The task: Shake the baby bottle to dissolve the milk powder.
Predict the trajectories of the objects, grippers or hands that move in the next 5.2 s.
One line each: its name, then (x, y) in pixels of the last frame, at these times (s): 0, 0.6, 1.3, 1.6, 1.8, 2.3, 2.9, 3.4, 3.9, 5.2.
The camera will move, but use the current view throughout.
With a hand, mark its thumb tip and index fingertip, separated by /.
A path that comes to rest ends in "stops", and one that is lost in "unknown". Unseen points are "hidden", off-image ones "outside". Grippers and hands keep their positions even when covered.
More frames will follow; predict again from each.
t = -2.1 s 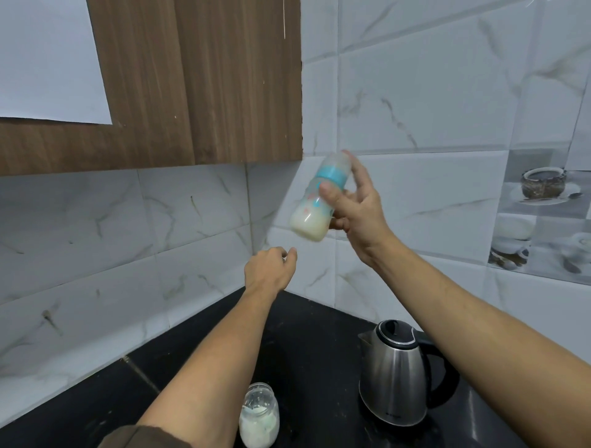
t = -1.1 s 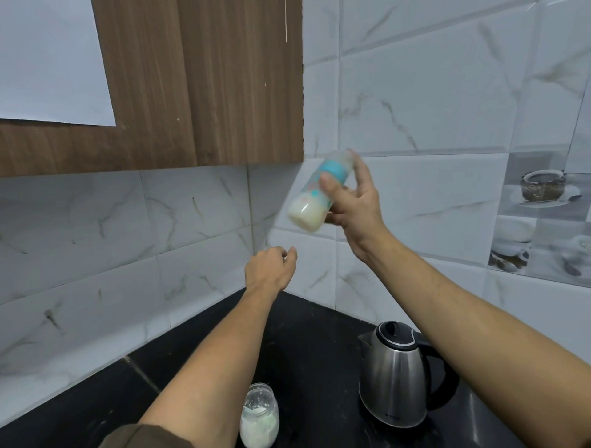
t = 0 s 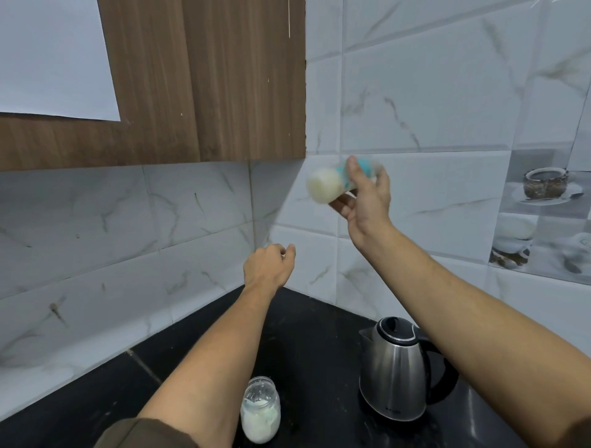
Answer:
baby bottle with blue collar: (341, 180) (343, 184) (312, 198) (332, 190) (319, 205) (316, 200) (333, 179) (347, 173) (343, 178) (324, 192)
right hand: (345, 162)/(365, 164) (348, 168)/(365, 171) (323, 174)/(334, 164) (341, 171)/(354, 171) (323, 184)/(334, 173) (325, 171)/(318, 173) (345, 161)/(346, 168) (353, 158)/(376, 161) (347, 163)/(373, 158) (333, 169)/(322, 183)

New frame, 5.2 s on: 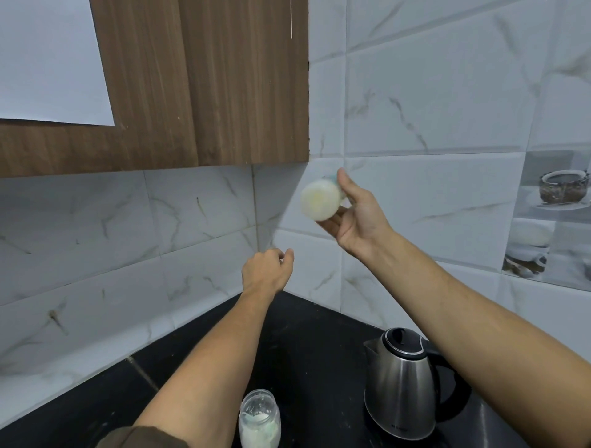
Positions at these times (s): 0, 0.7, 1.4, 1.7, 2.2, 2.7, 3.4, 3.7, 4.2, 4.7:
baby bottle with blue collar: (325, 198) (332, 192) (329, 185) (322, 193) (318, 198) (315, 200) (343, 172) (306, 207) (313, 203) (309, 193)
right hand: (335, 173)/(323, 188) (341, 173)/(330, 189) (344, 163)/(331, 176) (331, 171)/(330, 173) (318, 183)/(344, 158) (315, 187)/(340, 158) (346, 155)/(382, 149) (306, 197)/(331, 162) (308, 195)/(337, 158) (337, 158)/(319, 168)

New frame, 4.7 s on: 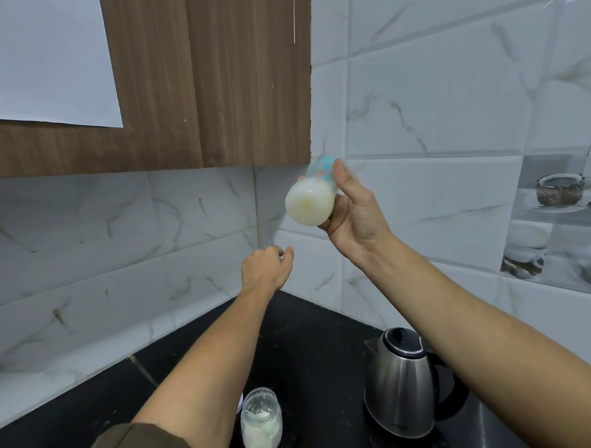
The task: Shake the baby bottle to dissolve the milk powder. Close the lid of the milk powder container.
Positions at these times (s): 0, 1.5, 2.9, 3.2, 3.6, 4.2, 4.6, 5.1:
baby bottle with blue collar: (313, 194) (341, 182) (343, 173) (317, 224) (318, 299) (336, 393) (333, 412) (334, 401)
left hand: (288, 246)/(280, 267) (287, 244)/(280, 265) (283, 244)/(276, 266) (280, 253)/(273, 273) (288, 288)/(285, 298) (306, 335)/(304, 338) (298, 343)/(296, 346) (265, 326)/(264, 327)
right hand: (340, 160)/(322, 170) (355, 165)/(345, 178) (342, 159)/(375, 152) (309, 223)/(332, 188) (305, 304)/(325, 280) (328, 405)/(341, 371) (327, 426)/(341, 389) (299, 346)/(321, 326)

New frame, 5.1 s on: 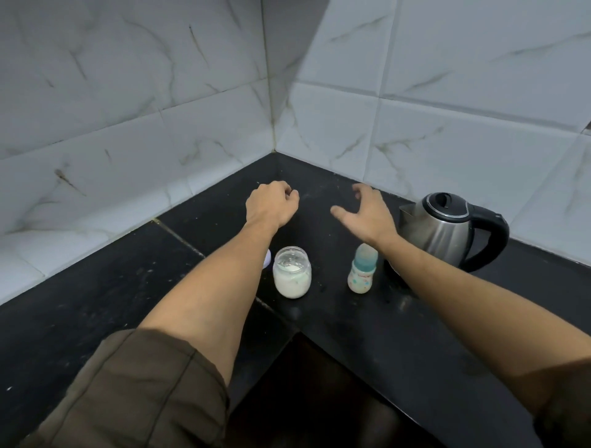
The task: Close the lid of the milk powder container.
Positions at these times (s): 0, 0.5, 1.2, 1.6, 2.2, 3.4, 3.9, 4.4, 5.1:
glass jar of milk powder: (292, 272) (292, 272) (292, 272) (292, 272) (291, 277) (292, 279) (293, 278) (294, 277) (343, 233)
round lavender lid: (266, 259) (266, 259) (246, 252) (260, 206) (288, 245) (285, 257) (285, 257) (284, 255) (340, 210)
left hand: (293, 189)/(290, 191) (231, 204)/(231, 197) (220, 216)/(222, 210) (238, 210)/(244, 203) (274, 266)/(270, 246) (300, 285)/(280, 257) (300, 284)/(280, 260) (300, 286)/(280, 260) (326, 245)/(301, 202)
right hand: (332, 209)/(354, 191) (258, 244)/(256, 227) (253, 266)/(243, 240) (248, 219)/(269, 200) (281, 260)/(305, 254) (281, 257)/(310, 265) (280, 271)/(291, 241) (280, 269)/(297, 255) (331, 224)/(352, 215)

